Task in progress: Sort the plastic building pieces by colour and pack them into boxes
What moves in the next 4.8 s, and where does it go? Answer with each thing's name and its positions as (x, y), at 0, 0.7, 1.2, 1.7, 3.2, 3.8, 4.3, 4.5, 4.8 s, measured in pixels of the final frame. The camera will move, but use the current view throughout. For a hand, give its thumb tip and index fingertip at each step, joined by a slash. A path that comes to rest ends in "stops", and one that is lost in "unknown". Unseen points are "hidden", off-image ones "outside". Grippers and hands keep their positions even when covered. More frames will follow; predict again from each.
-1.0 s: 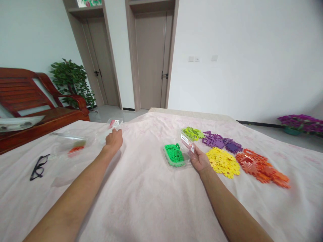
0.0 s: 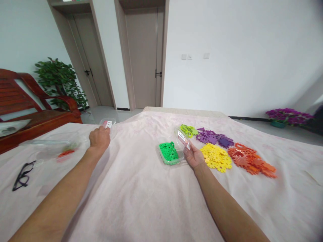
clear lid with brown and white label: (184, 140) (182, 140) (180, 143) (133, 161) stops
clear lid with red and white label: (107, 124) (106, 125) (88, 122) hidden (169, 148) stops
left hand: (107, 132)/(107, 132) (107, 136)/(108, 135) (81, 120)/(84, 118) unknown
right hand: (189, 144)/(187, 140) (190, 146)/(189, 140) (190, 144)/(191, 138) (160, 149)/(161, 141) (182, 154)/(183, 158) (181, 154)/(182, 157) (181, 155)/(181, 157) (181, 155)/(181, 157) (181, 155)/(179, 155)

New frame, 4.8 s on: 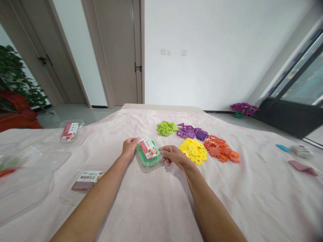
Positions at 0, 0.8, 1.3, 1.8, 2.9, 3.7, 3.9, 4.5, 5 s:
clear plastic box of green pieces: (148, 157) (136, 138) (141, 129) stops
clear lid with brown and white label: (85, 184) (85, 184) (85, 184) (81, 191) (153, 138) (139, 152) (139, 153) (142, 149) (144, 148)
clear lid with red and white label: (148, 149) (135, 133) (140, 124) stops
clear plastic box: hidden hidden hidden hidden (118, 155) (138, 162) (138, 162) (141, 160) (144, 161)
left hand: (141, 138)/(139, 141) (130, 136)/(125, 137) (113, 138)/(112, 134) unknown
right hand: (161, 154)/(159, 155) (160, 151)/(160, 147) (159, 153)/(157, 148) (113, 204)/(111, 178) (166, 149)/(164, 147) (154, 170)/(145, 162) (151, 170)/(143, 163) (158, 161)/(152, 156) (162, 155)/(158, 153)

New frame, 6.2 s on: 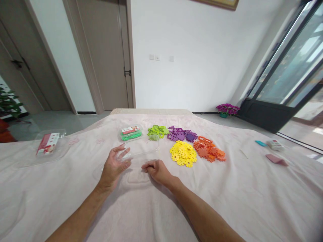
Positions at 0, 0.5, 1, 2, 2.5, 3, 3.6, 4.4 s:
clear plastic box: (138, 171) (152, 166) stops
bunch of yellow building pieces: (183, 153) (183, 153) (183, 152) (179, 146) (159, 162) stops
left hand: (130, 161)/(122, 150) (145, 170)/(140, 159) (143, 170)/(141, 159) (146, 172)/(145, 161) (147, 171)/(145, 161) (145, 169)/(143, 161) stops
right hand: (148, 169)/(141, 169) (175, 152)/(181, 143) (173, 151)/(176, 151) (172, 142)/(172, 142) (164, 144)/(161, 146) (180, 149)/(184, 144) (180, 154)/(184, 148) (179, 143)/(181, 147)

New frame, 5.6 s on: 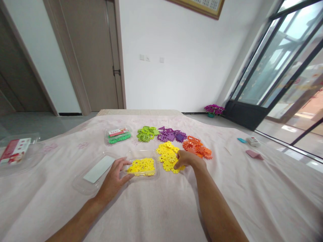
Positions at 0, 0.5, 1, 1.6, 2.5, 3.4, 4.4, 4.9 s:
right hand: (177, 170)/(177, 162) (174, 154)/(176, 152) (156, 149)/(156, 146) (166, 174)/(160, 154) (165, 156)/(167, 156) (169, 154)/(175, 144) (168, 150)/(170, 147) (154, 146)/(154, 142)

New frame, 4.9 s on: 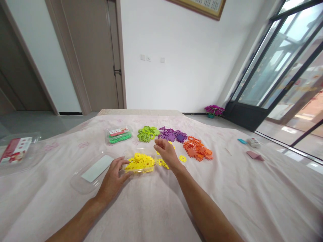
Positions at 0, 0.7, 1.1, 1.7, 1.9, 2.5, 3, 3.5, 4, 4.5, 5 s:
right hand: (155, 146)/(155, 142) (166, 142)/(173, 143) (166, 151)/(171, 147) (170, 149)/(170, 148) (165, 144)/(166, 144) (159, 146)/(158, 143) (158, 155)/(160, 147) (159, 156)/(160, 151) (164, 150)/(164, 149) (152, 147)/(151, 145) (165, 152)/(164, 147)

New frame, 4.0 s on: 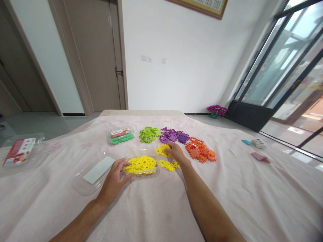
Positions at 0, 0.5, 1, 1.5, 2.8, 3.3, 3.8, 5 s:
right hand: (166, 151)/(165, 150) (153, 148)/(153, 147) (166, 153)/(165, 148) (164, 157)/(164, 149) (154, 147)/(154, 144) (185, 165)/(180, 157) (180, 169)/(177, 162) (171, 171)/(162, 158)

